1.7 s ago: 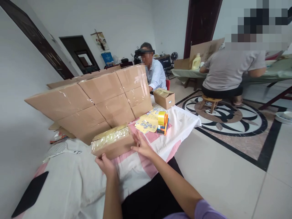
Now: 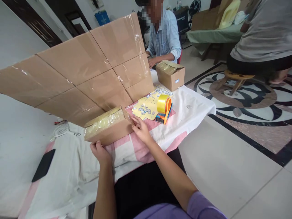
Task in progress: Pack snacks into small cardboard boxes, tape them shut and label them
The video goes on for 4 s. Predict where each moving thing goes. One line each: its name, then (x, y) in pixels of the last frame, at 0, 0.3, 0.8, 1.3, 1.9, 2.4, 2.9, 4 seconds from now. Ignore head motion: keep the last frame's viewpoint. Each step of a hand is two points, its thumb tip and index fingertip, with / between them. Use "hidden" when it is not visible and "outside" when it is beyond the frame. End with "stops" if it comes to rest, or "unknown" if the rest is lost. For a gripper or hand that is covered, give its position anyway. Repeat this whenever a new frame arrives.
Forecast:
small blue and white label sticker: hidden (134, 119) (131, 113) (129, 117) (129, 117) (129, 120) hidden (124, 125)
left hand: (99, 141)/(98, 141) (99, 141)/(98, 142) (99, 141)/(98, 140) (101, 139)/(97, 135) (101, 136)/(98, 131) (96, 137)/(98, 133) (96, 139)/(96, 136) (93, 140)/(93, 137)
right hand: (132, 126)/(133, 116) (140, 122)/(135, 118) (131, 113)/(130, 114) (128, 116)/(131, 117) (127, 117)/(131, 117) (127, 120)/(130, 120) unknown

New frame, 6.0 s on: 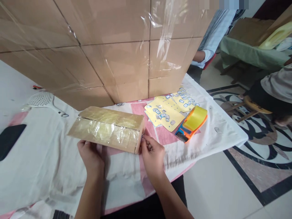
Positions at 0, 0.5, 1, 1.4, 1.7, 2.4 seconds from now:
long taped cardboard box: (109, 130) (112, 130) (115, 130) (116, 132) stops
small blue and white label sticker: (143, 136) hidden hidden hidden hidden (150, 136)
right hand: (144, 139)/(139, 137) (145, 145)/(139, 139) (146, 147)/(144, 135) (149, 143)/(144, 139) (148, 142)/(145, 139) (151, 138)/(151, 136)

